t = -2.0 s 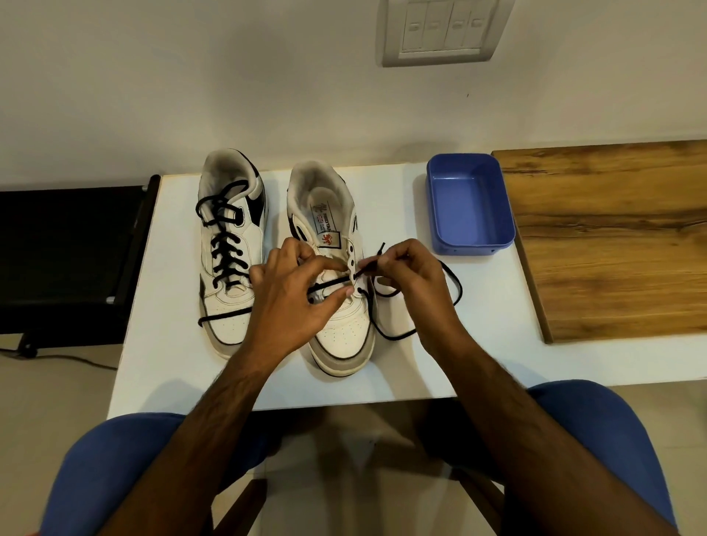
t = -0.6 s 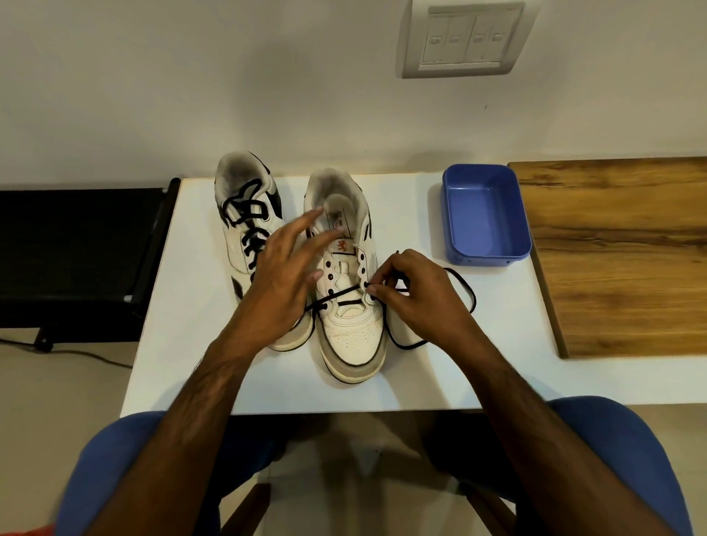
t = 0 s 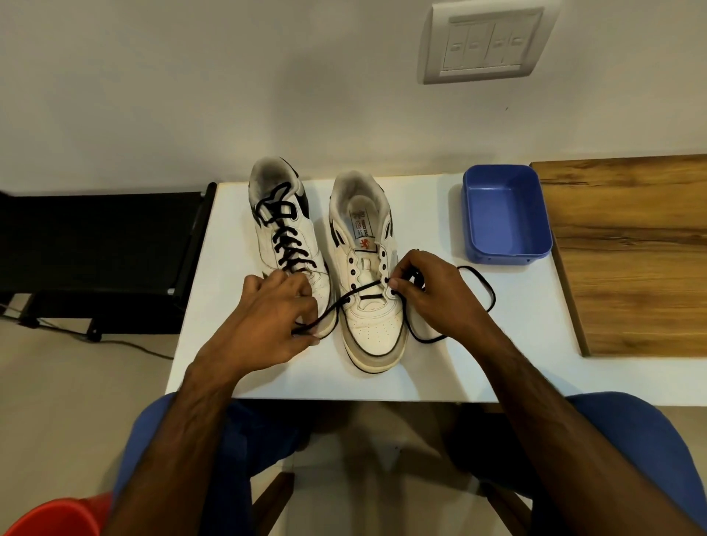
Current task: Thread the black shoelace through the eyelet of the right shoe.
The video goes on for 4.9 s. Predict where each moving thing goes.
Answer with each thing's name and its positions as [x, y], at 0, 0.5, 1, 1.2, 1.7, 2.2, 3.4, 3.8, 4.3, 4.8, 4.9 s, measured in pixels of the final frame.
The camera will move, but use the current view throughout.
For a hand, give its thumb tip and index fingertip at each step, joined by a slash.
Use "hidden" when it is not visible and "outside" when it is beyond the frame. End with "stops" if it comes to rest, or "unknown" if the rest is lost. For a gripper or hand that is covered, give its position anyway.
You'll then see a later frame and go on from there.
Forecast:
black shoelace: [387, 285] [395, 288] [398, 282] [405, 283] [406, 277] [411, 280] [431, 266] [418, 270] [407, 279] [395, 274] [394, 271]
left hand: [318, 341]/[308, 327] [333, 318]/[355, 307] [310, 306]/[329, 286] [307, 299]/[341, 264] [331, 279]/[358, 252] [351, 279]/[361, 255] [375, 303]/[384, 284] [368, 295]/[381, 267] [393, 287]/[402, 271] [375, 274]/[380, 262] [363, 268]/[371, 265]
right hand: [390, 280]/[395, 280] [396, 275]/[400, 278] [426, 247]/[423, 250] [415, 255]/[413, 256] [438, 236]/[434, 241] [431, 240]/[428, 249] [453, 202]/[447, 167] [423, 292]/[419, 281] [408, 268]/[407, 267] [400, 255]/[399, 255] [404, 252]/[403, 252]

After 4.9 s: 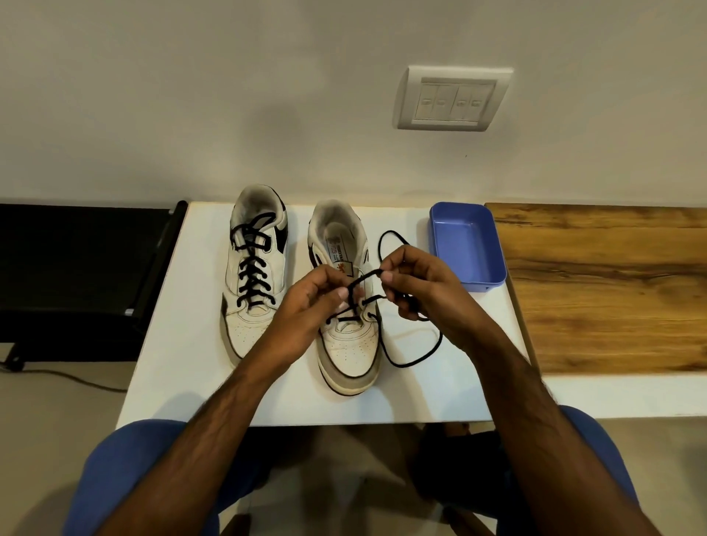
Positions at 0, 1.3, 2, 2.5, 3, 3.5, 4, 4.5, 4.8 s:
black shoelace: [373, 294] [378, 289] [378, 293] [376, 293] [355, 307] [360, 308] [363, 309] [351, 306] [350, 305]
left hand: [345, 290]/[353, 288] [333, 291]/[331, 283] [325, 320]/[319, 292] [327, 314]/[320, 304] [295, 269]/[293, 274] [327, 306]/[319, 309] [330, 311]/[318, 307] [310, 277]/[301, 285] [323, 298]/[313, 308]
right hand: [384, 276]/[382, 276] [343, 302]/[342, 299] [335, 303]/[334, 300] [337, 305]/[332, 304] [349, 312]/[334, 301] [349, 289]/[361, 279] stops

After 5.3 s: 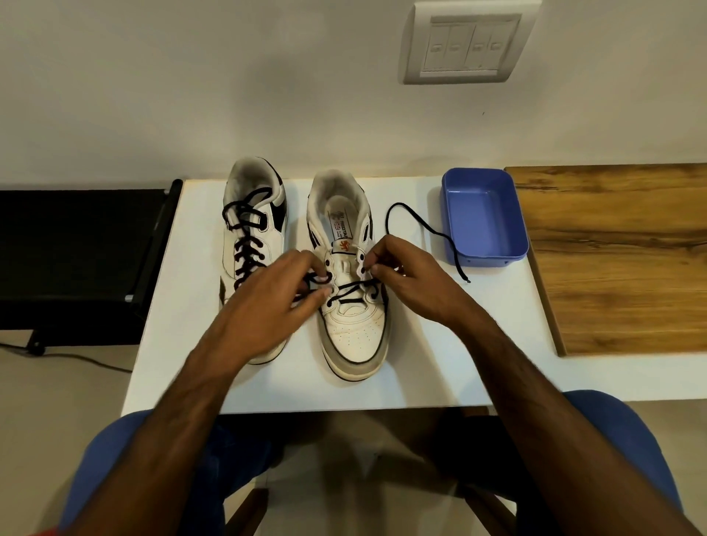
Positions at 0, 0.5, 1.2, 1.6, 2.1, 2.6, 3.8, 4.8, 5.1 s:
black shoelace: [353, 285] [346, 288] [327, 303] [315, 302] [308, 301] [308, 281] [321, 287] [350, 292] [355, 301]
white sneaker with grey toe trim: [347, 276] [342, 275] [350, 291] stops
left hand: [326, 287]/[317, 281] [308, 266]/[304, 279] [269, 274]/[302, 244] [296, 271]/[302, 246] [304, 271]/[299, 248] [283, 267]/[299, 247] [307, 265]/[308, 272] [328, 271]/[316, 236] [347, 284]/[351, 263]
right hand: [375, 272]/[369, 267] [380, 281]/[367, 280] [363, 268]/[352, 267] [320, 286]/[318, 266] [311, 309]/[312, 290] [294, 308]/[321, 288] [350, 270]/[352, 240] [362, 275]/[353, 269] [361, 274]/[367, 262]

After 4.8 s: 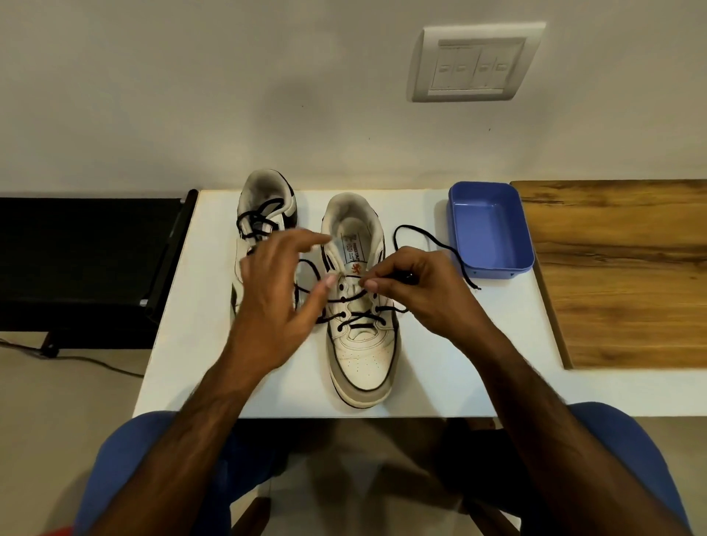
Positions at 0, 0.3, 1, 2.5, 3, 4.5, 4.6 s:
black shoelace: [359, 301] [364, 309] [364, 315] [373, 301] [369, 303] [373, 308] [381, 303]
left hand: [338, 280]/[327, 246] [355, 293]/[360, 272] [352, 292]/[350, 285] [378, 304]/[366, 261] [380, 311]/[373, 260] [321, 285]/[367, 259] [323, 283]/[367, 260]
right hand: [370, 284]/[362, 278] [370, 283]/[375, 272] [368, 294]/[387, 291] [392, 293]/[397, 293] [377, 295]/[383, 289] [384, 296]/[388, 299] [405, 267]/[406, 275]

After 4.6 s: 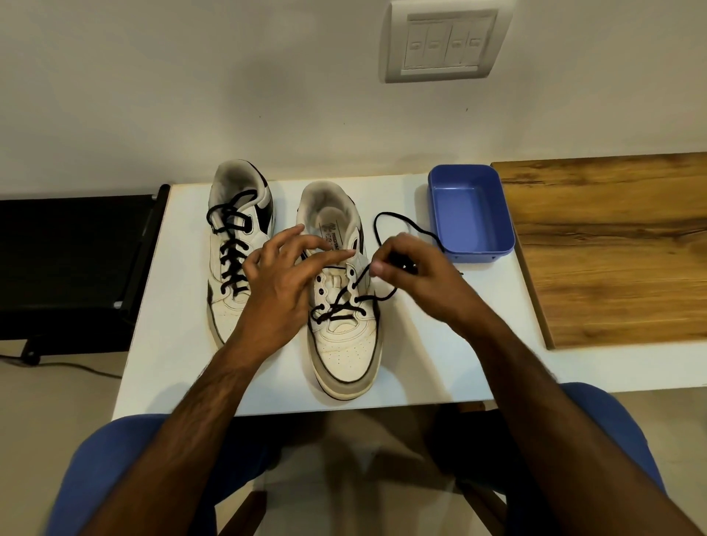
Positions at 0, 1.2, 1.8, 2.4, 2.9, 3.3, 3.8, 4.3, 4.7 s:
black shoelace: [358, 293] [379, 283] [398, 271] [388, 288] [379, 300] [358, 308] [343, 313] [336, 313] [334, 311]
left hand: [299, 275]/[343, 249] [366, 289]/[361, 287] [358, 304]/[346, 308] [331, 269]/[337, 262] [325, 267]/[338, 260] [329, 270]/[330, 250] [313, 274]/[315, 257] [310, 279]/[319, 255] [318, 305]/[306, 256]
right hand: [381, 255]/[383, 263] [391, 240]/[388, 236] [460, 183]/[464, 219] [421, 208]/[433, 239] [398, 232]/[381, 220] [355, 269]/[350, 258] [328, 287]/[329, 284] stops

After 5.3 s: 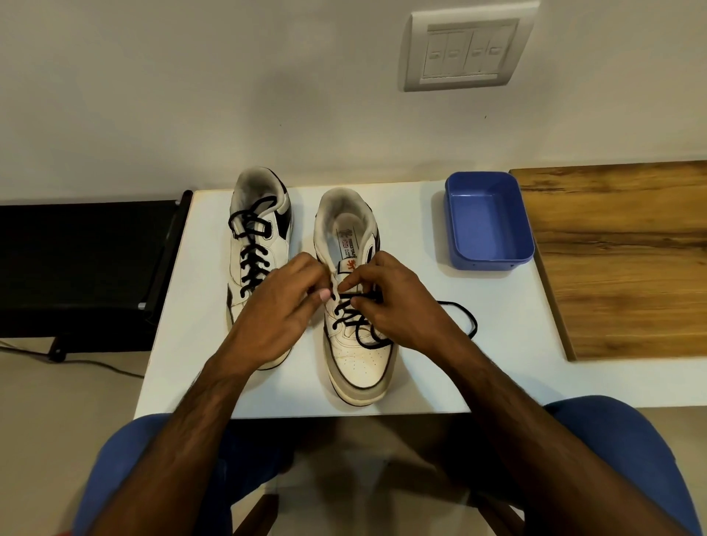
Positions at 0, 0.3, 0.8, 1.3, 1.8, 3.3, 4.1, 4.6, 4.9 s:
black shoelace: [353, 316] [358, 313] [359, 313] [360, 314] [351, 306] [350, 307] [337, 299] [325, 293] [332, 298]
left hand: [328, 289]/[323, 294] [319, 275]/[315, 279] [321, 276]/[318, 289] [335, 291]/[323, 286] [320, 276]/[305, 282] [328, 291]/[310, 285] [299, 253]/[311, 249] [314, 266]/[322, 254] [302, 259]/[296, 279]
right hand: [351, 298]/[340, 286] [363, 281]/[350, 272] [365, 279]/[350, 268] [364, 278]/[352, 268] [366, 279]/[352, 269] [366, 280]/[353, 268] [364, 272]/[352, 265] [325, 280]/[327, 268] [339, 272]/[339, 265]

